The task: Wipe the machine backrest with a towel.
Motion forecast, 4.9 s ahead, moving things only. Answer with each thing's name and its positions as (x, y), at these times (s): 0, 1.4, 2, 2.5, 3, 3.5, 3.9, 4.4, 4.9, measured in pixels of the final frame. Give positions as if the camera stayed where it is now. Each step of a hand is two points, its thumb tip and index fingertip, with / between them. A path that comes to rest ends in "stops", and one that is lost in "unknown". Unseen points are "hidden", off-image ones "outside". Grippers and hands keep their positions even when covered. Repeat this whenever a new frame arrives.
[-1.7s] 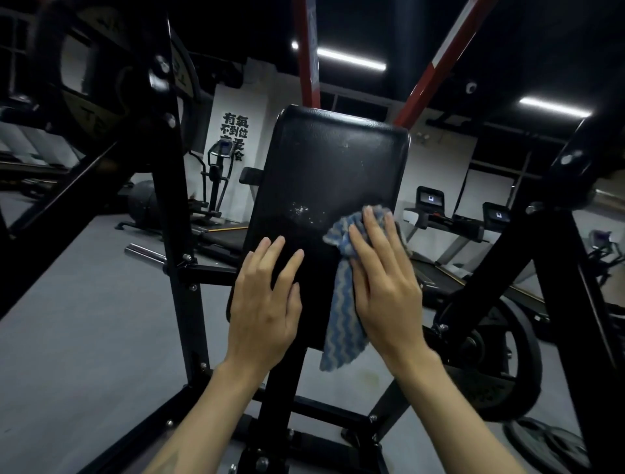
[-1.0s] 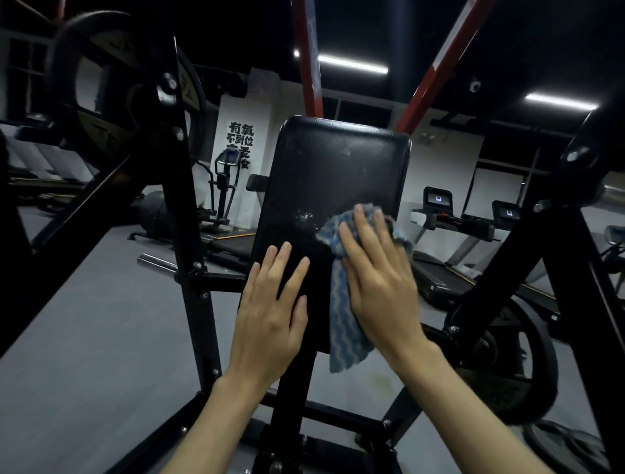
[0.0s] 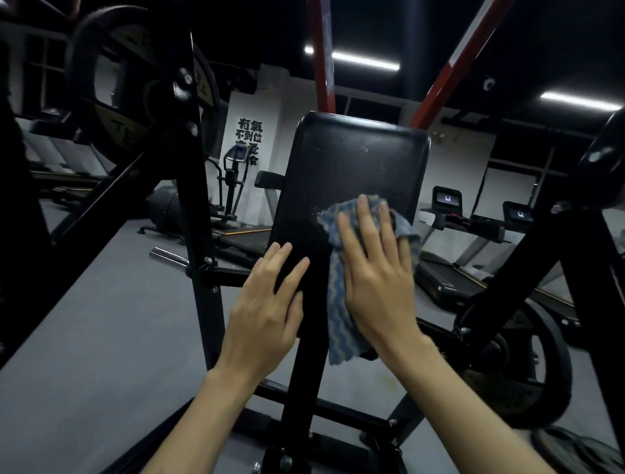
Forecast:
blue zigzag-patterned towel: (358, 266) (338, 269) (324, 249) (309, 261) (315, 239) (354, 256) (383, 236) (381, 249) (392, 237)
left hand: (296, 290)/(301, 257) (288, 300)/(290, 257) (297, 309)/(280, 255) (285, 310)/(276, 260) (280, 312)/(274, 264) (293, 306)/(294, 262) (337, 265)/(337, 223) (331, 266)/(336, 227) (326, 265)/(330, 229)
right hand: (348, 251)/(351, 214) (332, 260)/(332, 218) (320, 238)/(315, 196) (296, 252)/(294, 212) (303, 225)/(306, 186) (349, 239)/(350, 201) (378, 216)/(385, 178) (370, 229)/(393, 190) (377, 217)/(390, 177)

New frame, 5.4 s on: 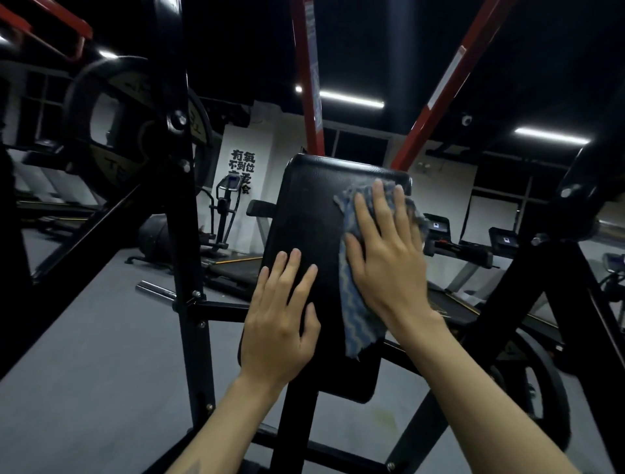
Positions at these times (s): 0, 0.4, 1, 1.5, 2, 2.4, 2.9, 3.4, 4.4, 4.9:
blue zigzag-patterned towel: (370, 254) (364, 254) (343, 261) (345, 267) (340, 254) (337, 251) (355, 225) (367, 253) (379, 244) (386, 198)
left hand: (306, 300)/(309, 263) (304, 298)/(308, 265) (305, 301)/(297, 260) (292, 302)/(294, 265) (288, 303)/(288, 266) (287, 304)/(277, 264) (287, 298)/(282, 261) (326, 279)/(324, 241) (339, 261)/(335, 220) (339, 247)/(329, 209)
right hand: (352, 232)/(367, 191) (346, 232)/(360, 194) (322, 242)/(325, 204) (327, 249)/(323, 214) (322, 231)/(324, 196) (320, 229)/(318, 195) (344, 198)/(352, 166) (353, 231)/(359, 195) (369, 230)/(379, 197) (385, 189)/(375, 166)

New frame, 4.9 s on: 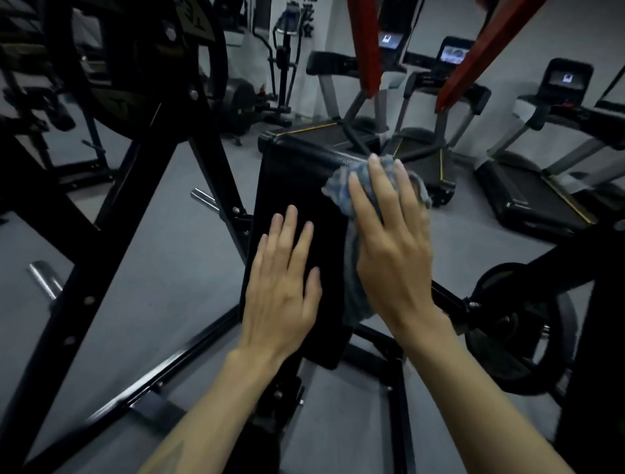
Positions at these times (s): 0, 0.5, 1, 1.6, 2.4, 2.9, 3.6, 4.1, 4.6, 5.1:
blue zigzag-patterned towel: (367, 221) (357, 192) (347, 188) (317, 175) (307, 163) (333, 169) (371, 189) (317, 271) outside outside
left hand: (310, 266)/(304, 222) (306, 258)/(293, 216) (287, 245)/(275, 200) (299, 224)/(256, 172) (281, 245)/(258, 180) (259, 215)/(257, 180) (301, 176)/(288, 122) (250, 263)/(238, 185) outside/(120, 431) outside
right hand: (370, 208)/(365, 172) (345, 180)/(336, 145) (333, 185)/(318, 155) (291, 164)/(286, 129) (271, 140)/(274, 129) (329, 149)/(312, 135) (381, 143)/(368, 126) (322, 229)/(317, 193) outside/(180, 461) outside

